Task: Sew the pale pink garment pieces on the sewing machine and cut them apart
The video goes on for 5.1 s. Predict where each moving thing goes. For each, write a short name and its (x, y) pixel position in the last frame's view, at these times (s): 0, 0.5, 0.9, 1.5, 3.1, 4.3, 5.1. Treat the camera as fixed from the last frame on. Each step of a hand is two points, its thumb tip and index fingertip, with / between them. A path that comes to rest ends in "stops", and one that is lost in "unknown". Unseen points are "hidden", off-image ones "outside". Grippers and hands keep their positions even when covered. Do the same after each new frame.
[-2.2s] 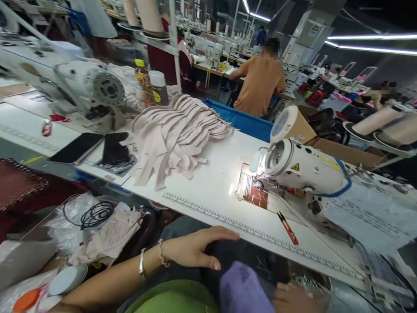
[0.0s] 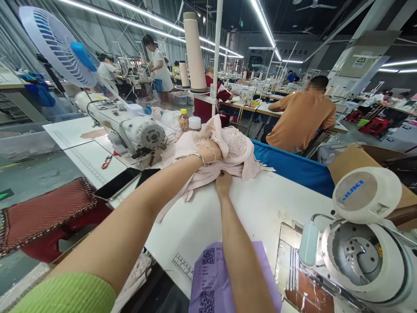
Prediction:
pile of pale pink garment pieces: (210, 156) (212, 155) (210, 158) (202, 160) stops
purple paper ticket with QR codes: (231, 280) (231, 280) (231, 280) (233, 293) outside outside outside
black smartphone: (117, 183) (117, 183) (117, 183) (117, 183) (109, 190) (205, 300) outside
left hand: (224, 159)/(225, 146) (239, 144)/(234, 130) (220, 154)/(223, 134) (217, 312)/(229, 278) (103, 197)/(98, 199) outside/(204, 261) outside/(238, 305)
right hand: (220, 170)/(216, 170) (218, 165)/(227, 161) (226, 172)/(232, 163) (240, 173)/(243, 168) (237, 297)/(233, 269) (242, 305)/(242, 269) (238, 311)/(237, 272)

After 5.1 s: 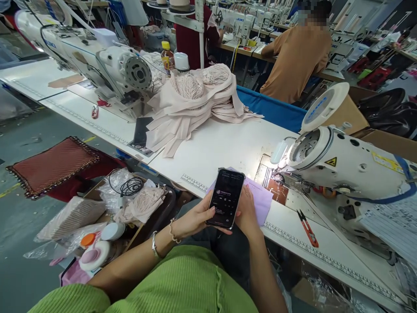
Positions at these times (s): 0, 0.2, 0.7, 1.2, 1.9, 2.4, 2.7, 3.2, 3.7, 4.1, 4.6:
black smartphone: (225, 198) (226, 199) (226, 199) (225, 199) (225, 200) (227, 203) (220, 204) (217, 203) (219, 202) (217, 202) (215, 203)
left hand: (218, 211)/(226, 187) (221, 224)/(227, 189) (223, 216)/(228, 189) (223, 209)/(226, 187) (221, 202)/(226, 188) (219, 202)/(227, 191) (202, 196)/(225, 187) stops
right hand: (227, 199)/(227, 181) (228, 200)/(228, 180) (228, 202)/(228, 182) (229, 199)/(227, 182) (245, 193)/(243, 177) (247, 194)/(247, 176) (251, 196)/(246, 177) unknown

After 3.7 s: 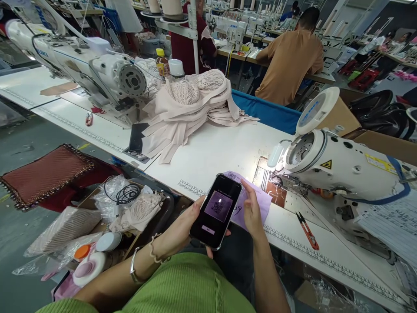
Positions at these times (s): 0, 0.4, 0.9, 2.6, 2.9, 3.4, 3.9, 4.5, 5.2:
purple paper ticket with QR codes: (242, 199) (242, 199) (242, 200) hidden (227, 183) stops
black smartphone: (216, 210) (215, 210) (213, 212) (208, 190) (225, 182) (230, 187) stops
left hand: (200, 203)/(222, 193) (200, 201)/(221, 193) (197, 202)/(221, 194) (192, 183)/(210, 175) (214, 176)/(226, 173) (219, 182)/(226, 178) (220, 183)/(228, 179) stops

